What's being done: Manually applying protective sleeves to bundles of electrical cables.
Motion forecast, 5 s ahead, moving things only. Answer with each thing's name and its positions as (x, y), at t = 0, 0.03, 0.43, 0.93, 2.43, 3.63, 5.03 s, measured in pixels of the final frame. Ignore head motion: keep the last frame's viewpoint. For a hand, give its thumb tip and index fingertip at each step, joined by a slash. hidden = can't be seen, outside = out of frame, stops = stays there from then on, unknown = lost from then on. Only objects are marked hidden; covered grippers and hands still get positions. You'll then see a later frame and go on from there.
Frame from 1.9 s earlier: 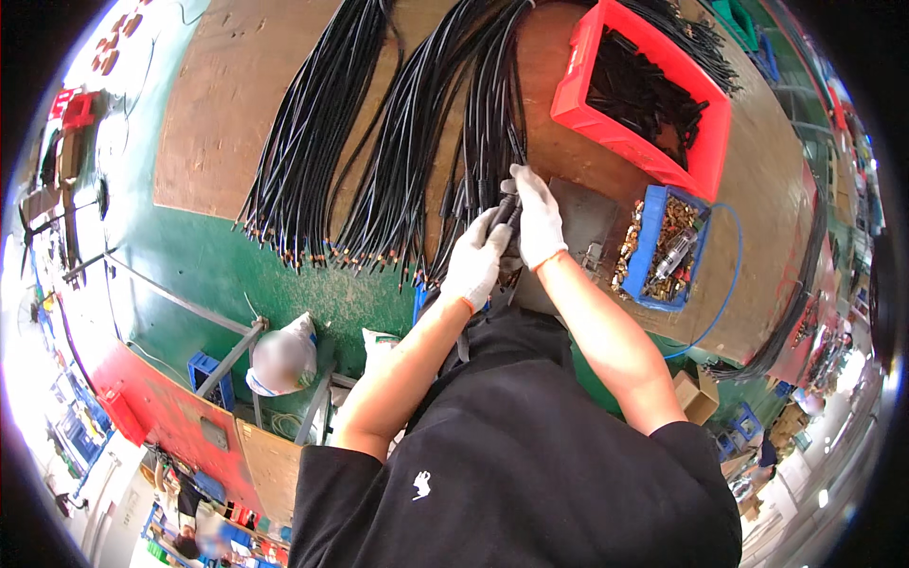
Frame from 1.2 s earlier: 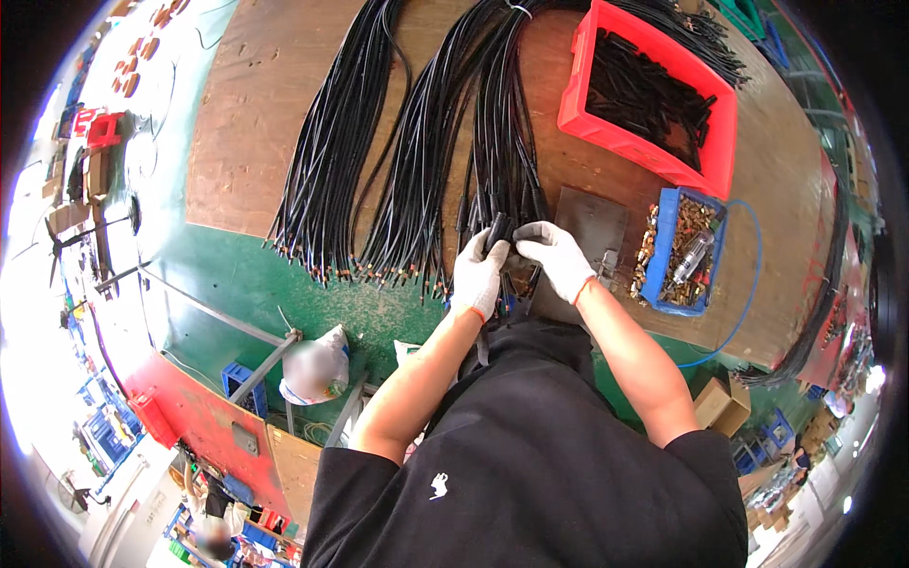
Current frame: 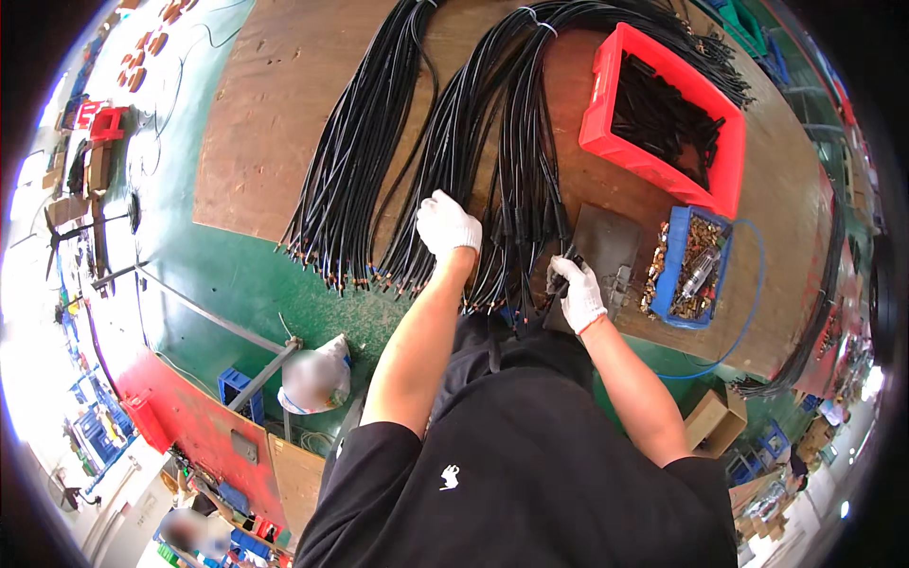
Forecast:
bunch of black cables: (459, 128) (458, 127) (472, 124) (470, 119) (478, 152) (470, 142) (476, 151)
handful of black protective sleeves: (567, 271) (567, 272) (559, 270) (566, 278) (504, 341) (497, 250) (492, 329)
left hand: (463, 215)/(442, 204) (462, 213)/(443, 204) (462, 210)/(453, 205) (466, 212)/(462, 208) (486, 251)/(484, 242) (461, 248)/(462, 243) (478, 252)/(476, 244)
right hand: (557, 259)/(556, 262) (556, 261)/(556, 263) (549, 261)/(548, 262) (558, 273)/(556, 272) (487, 359)/(490, 335) (490, 227)/(491, 238) (478, 332)/(487, 325)

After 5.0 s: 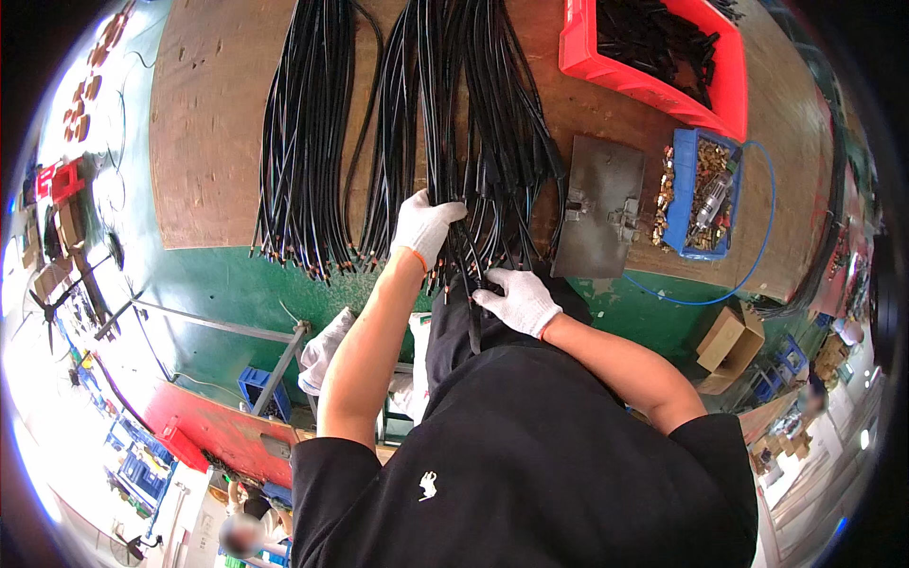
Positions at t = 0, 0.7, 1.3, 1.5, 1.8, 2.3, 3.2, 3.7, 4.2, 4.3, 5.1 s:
bunch of black cables: (438, 97) (431, 92) (437, 96) (441, 96) (444, 96) (445, 90) (439, 86) (424, 55) (414, 48) (414, 48) (405, 52)
handful of black protective sleeves: (494, 288) (473, 181) (504, 255) (517, 282) (531, 301) (535, 299) (481, 219) hidden hidden hidden hidden
handful of black protective sleeves: hidden hidden hidden hidden hidden hidden hidden hidden hidden (665, 37) (628, 24)
left hand: (463, 208)/(460, 198) (435, 195)/(436, 194) (460, 205)/(460, 199) (463, 201)/(463, 197) (472, 199)/(471, 197) (475, 197)/(474, 195) (462, 195)/(461, 197) (435, 205)/(428, 202) (432, 208)/(427, 200) stops
right hand: (480, 294)/(489, 283) (453, 166)/(465, 158) (495, 260)/(488, 246) (510, 296)/(501, 271) (524, 315)/(514, 290) (531, 316)/(524, 289) (474, 228)/(480, 211) (525, 156)/(523, 145) (653, 49)/(665, 25) (644, 38)/(657, 11) (614, 29)/(619, 6)

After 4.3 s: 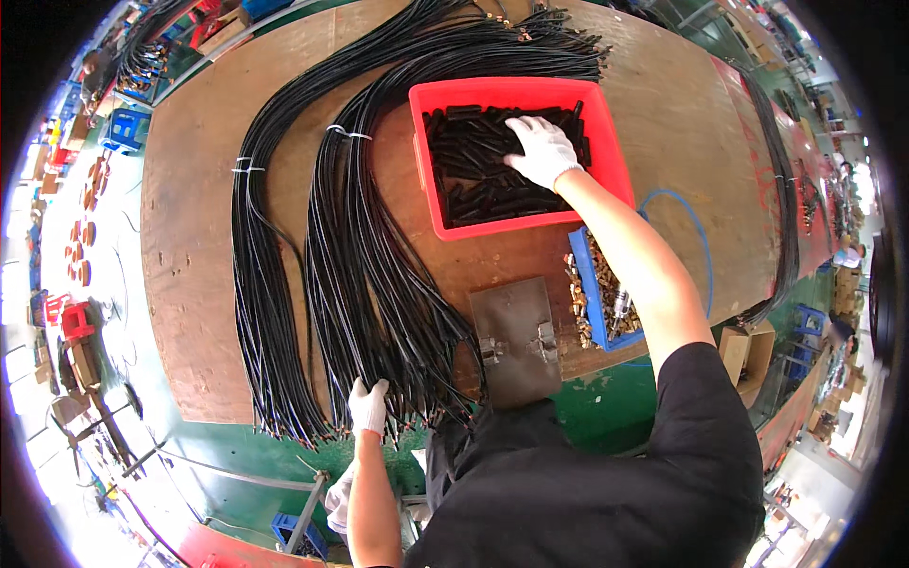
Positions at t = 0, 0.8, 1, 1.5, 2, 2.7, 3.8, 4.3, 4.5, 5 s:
bunch of black cables: (331, 247) (327, 250) (325, 248) (332, 246) (340, 273) (344, 285) (353, 283) (346, 290) stops
handful of black protective sleeves: (527, 143) (499, 142) (491, 148) (515, 130) (474, 295) (495, 404) (438, 369) (416, 357) (427, 383) (421, 359)
left hand: (381, 382)/(378, 375) (381, 386)/(377, 380) (379, 384)/(375, 378) (381, 383)/(376, 382) (379, 377)/(387, 384) (403, 367)/(408, 374) (409, 367)/(413, 367) (390, 369)/(398, 374) (401, 370)/(405, 370) (394, 364)/(404, 368)
right hand: (508, 158)/(511, 119) (487, 156)/(488, 125) (486, 163)/(487, 145) (503, 150)/(506, 128) (466, 316)/(464, 293) (488, 435)/(480, 416) (429, 395)/(426, 380) (412, 379)/(411, 366) (430, 406)/(426, 395) (402, 370)/(403, 360)

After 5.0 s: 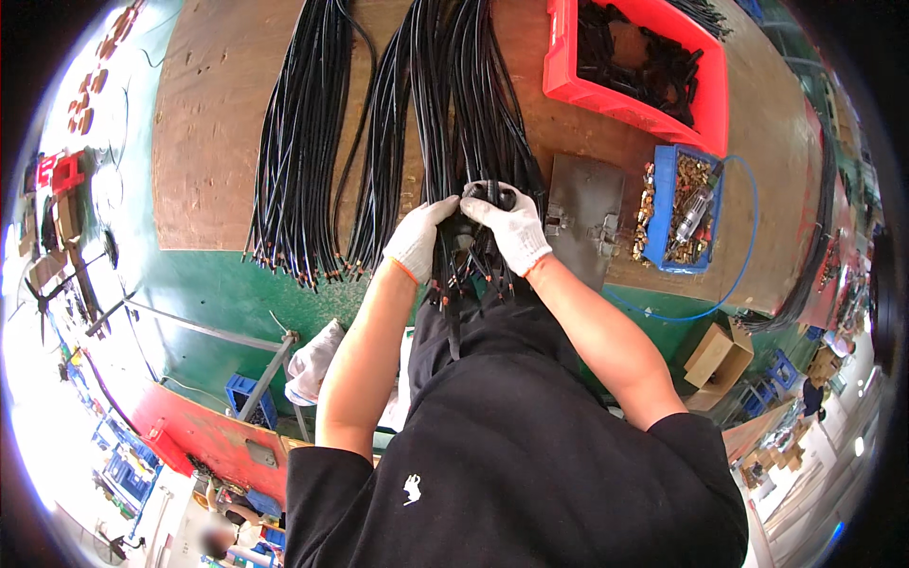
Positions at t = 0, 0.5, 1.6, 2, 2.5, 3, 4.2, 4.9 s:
handful of black protective sleeves: (491, 197) (512, 256) (484, 204) (487, 190) (518, 224) (530, 283) (483, 159) (493, 191)
left hand: (451, 198)/(461, 207) (461, 213)/(460, 208) (440, 206)/(440, 214) (450, 200)/(455, 212) (467, 206)/(469, 206) (482, 200)/(480, 204) (434, 203)/(435, 216) (456, 205)/(457, 208)
right hand: (467, 202)/(467, 194) (494, 276)/(496, 260) (462, 220)/(469, 220) (465, 176)/(467, 188) (493, 229)/(486, 230) (514, 305)/(512, 291) (457, 162)/(468, 174) (479, 198)/(469, 177)

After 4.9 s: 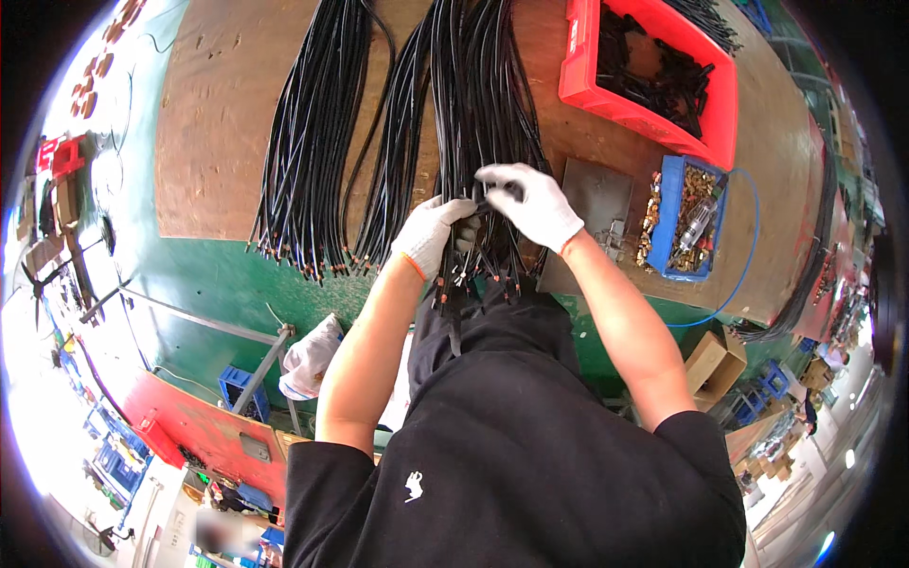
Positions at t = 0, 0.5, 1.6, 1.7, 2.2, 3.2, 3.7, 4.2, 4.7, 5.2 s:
handful of black protective sleeves: (508, 192) (511, 227) (530, 268) (526, 264) (508, 245) (484, 181) (493, 161) (474, 209) (530, 271) (553, 286)
left hand: (471, 203)/(471, 206) (461, 199)/(463, 207) (490, 205)/(486, 204) (490, 206)/(485, 203) (493, 207)/(489, 202) (449, 188)/(448, 199) (466, 195)/(462, 198) (456, 199)/(455, 204) (479, 199)/(478, 197) (487, 196)/(485, 193)
right hand: (495, 198)/(485, 176) (494, 245)/(495, 235) (511, 281)/(509, 262) (505, 276)/(502, 272) (490, 253)/(489, 253) (463, 192)/(466, 196) (470, 164)/(469, 154) (465, 224)/(465, 214) (517, 287)/(516, 264) (540, 300)/(536, 285)

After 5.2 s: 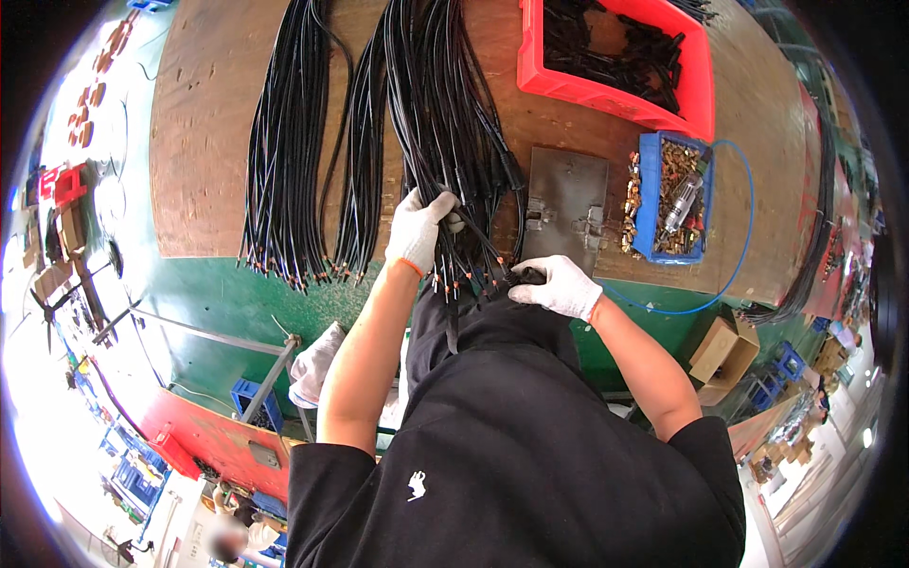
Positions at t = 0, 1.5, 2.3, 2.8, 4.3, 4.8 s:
handful of black protective sleeves: (527, 280) (553, 270) (554, 262) (502, 288) (462, 192) (489, 236)
left hand: (451, 195)/(449, 192) (452, 184)/(452, 188) (470, 180)/(469, 184) (459, 194)/(458, 196) (451, 199)/(449, 201) (435, 200)/(438, 207)
right hand: (513, 295)/(511, 280) (545, 241)/(537, 235) (541, 255)/(542, 244) (485, 285)/(485, 286) (463, 178)/(454, 165) (475, 246)/(475, 230)

